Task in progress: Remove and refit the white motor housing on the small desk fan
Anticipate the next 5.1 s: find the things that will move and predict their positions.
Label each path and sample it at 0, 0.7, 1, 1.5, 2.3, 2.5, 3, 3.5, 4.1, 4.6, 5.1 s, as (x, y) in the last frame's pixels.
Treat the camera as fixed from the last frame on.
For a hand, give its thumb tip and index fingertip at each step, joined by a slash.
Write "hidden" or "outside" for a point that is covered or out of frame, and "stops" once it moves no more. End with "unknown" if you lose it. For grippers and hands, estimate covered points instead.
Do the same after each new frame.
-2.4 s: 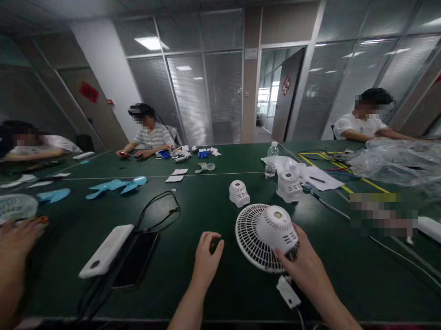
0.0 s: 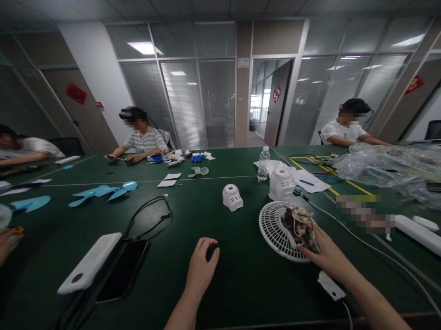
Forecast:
small white desk fan with grille and motor: (288, 231) (238, 237) (238, 237) (237, 238) (237, 240) (236, 240) (238, 240) (239, 240) (302, 236) (314, 234) (314, 234)
white vented motor housing: (232, 197) (232, 197) (231, 193) (249, 204) (242, 227) (243, 227) (242, 227) (245, 227) (317, 226) (323, 195) (283, 172)
left hand: (217, 247)/(218, 242) (228, 261)/(222, 231) (229, 261)/(223, 232) (226, 257)/(223, 235) (224, 256)/(223, 236) (223, 256)/(222, 236) (222, 253)/(220, 236) (210, 242)/(210, 235) stops
right hand: (295, 245)/(300, 223) (243, 202)/(247, 194) (234, 196)/(238, 191) (255, 218)/(265, 196) (246, 246)/(252, 219) (248, 246)/(254, 219) (251, 248)/(262, 220) (250, 246)/(258, 217) (312, 240)/(335, 221) (317, 208)/(342, 194) (281, 180)/(295, 169)

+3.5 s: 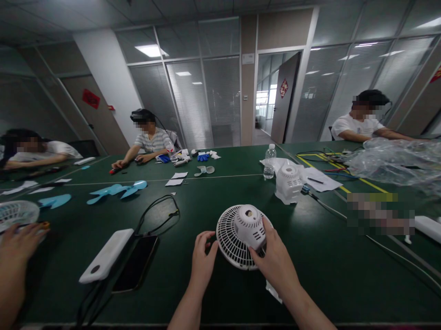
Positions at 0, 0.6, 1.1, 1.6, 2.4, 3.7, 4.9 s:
small white desk fan with grille and motor: (244, 238) (310, 236) (322, 234) (322, 234) hidden (243, 238) (243, 239)
white vented motor housing: (250, 226) (326, 226) (332, 194) (290, 170) (290, 169) (281, 170) (232, 168)
left hand: (215, 240)/(216, 233) (216, 243)/(218, 235) (217, 243)/(218, 234) (215, 242)/(218, 234) (218, 244)/(220, 236) (226, 243)/(221, 228) (225, 245)/(221, 228)
right hand: (255, 245)/(263, 216) (320, 241)/(346, 221) (326, 208)/(354, 193) (287, 178)/(303, 167) unknown

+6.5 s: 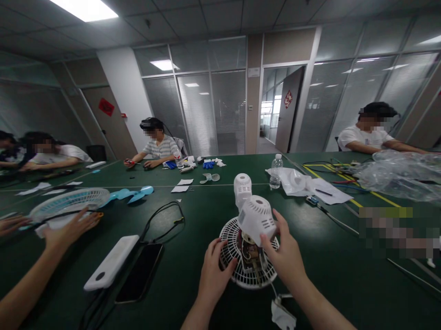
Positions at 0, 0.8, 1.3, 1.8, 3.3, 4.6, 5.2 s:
white vented motor housing: (257, 219) (250, 239) stops
right hand: (263, 232)/(273, 209) (252, 260)/(260, 232) (251, 262)/(260, 232) (254, 264)/(263, 235) (256, 257)/(264, 228) (256, 259)/(260, 227) (260, 267)/(265, 232)

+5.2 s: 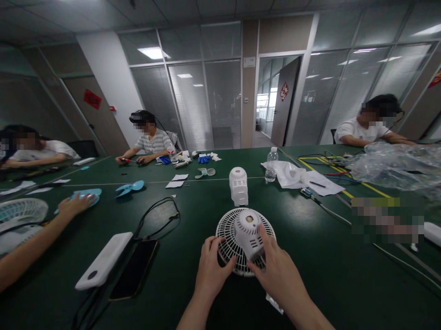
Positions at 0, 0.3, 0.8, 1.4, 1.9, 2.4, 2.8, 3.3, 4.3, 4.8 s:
small white desk fan with grille and motor: (245, 242) (246, 243) (268, 246) (334, 251) (334, 251) (334, 251) (334, 251) (308, 248) (242, 238) (242, 238)
white vented motor housing: (249, 232) (252, 233) (282, 231) (352, 241) (302, 188) (292, 196) stops
left hand: (231, 256)/(226, 239) (231, 255)/(227, 240) (225, 248)/(226, 247) (227, 253)/(230, 249) (226, 252)/(230, 249) (225, 251)/(228, 248) (226, 254)/(229, 251) (229, 257)/(232, 251) (228, 254)/(228, 234) (228, 254)/(228, 235)
right hand: (255, 259)/(260, 225) (255, 261)/(270, 228) (285, 250)/(296, 223) (349, 249)/(381, 231) (299, 201)/(321, 183) (290, 198)/(303, 185) (358, 236)/(374, 215) (321, 263)/(325, 244) (233, 186)/(249, 172) (239, 183)/(251, 171)

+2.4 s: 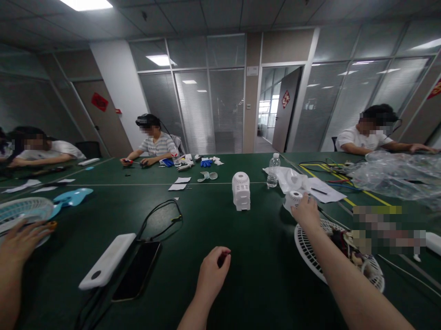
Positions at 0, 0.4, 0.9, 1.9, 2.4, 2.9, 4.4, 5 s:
small white desk fan with grille and motor: (338, 256) (338, 256) (310, 254) (245, 242) stops
white vented motor housing: (241, 184) (241, 184) (241, 184) (241, 184) (244, 180) (253, 215) (250, 231) (251, 232)
left hand: (228, 255)/(231, 252) (229, 257)/(232, 254) (232, 260)/(235, 254) (231, 257)/(231, 238) (231, 258)/(231, 238) (232, 260)/(233, 241) (228, 258)/(230, 244) (226, 254)/(228, 244)
right hand: (293, 204)/(305, 191) (359, 242)/(375, 222) (323, 270)/(327, 250) (237, 190)/(252, 177) (243, 187)/(255, 176) (258, 230)/(268, 204) (255, 250)/(262, 221) (255, 252)/(267, 221)

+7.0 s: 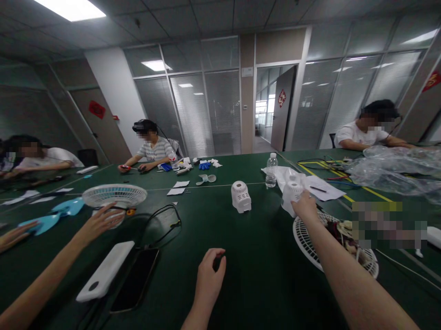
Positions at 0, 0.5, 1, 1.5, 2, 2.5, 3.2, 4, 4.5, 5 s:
small white desk fan with grille and motor: (336, 247) (336, 247) (301, 248) (248, 245) stops
white vented motor housing: (240, 192) (240, 192) (240, 192) (240, 192) (239, 192) (241, 191) (248, 233) stops
left hand: (224, 256)/(226, 251) (224, 257)/(227, 252) (228, 262)/(230, 251) (229, 265)/(229, 243) stops
right hand: (293, 198)/(307, 188) (354, 235)/(367, 217) (315, 262)/(318, 237) (266, 225)/(261, 212) (240, 197)/(246, 191) (242, 193)/(249, 186) (253, 250)/(259, 228) (252, 254)/(260, 228) (253, 258)/(263, 230) (252, 258)/(267, 227)

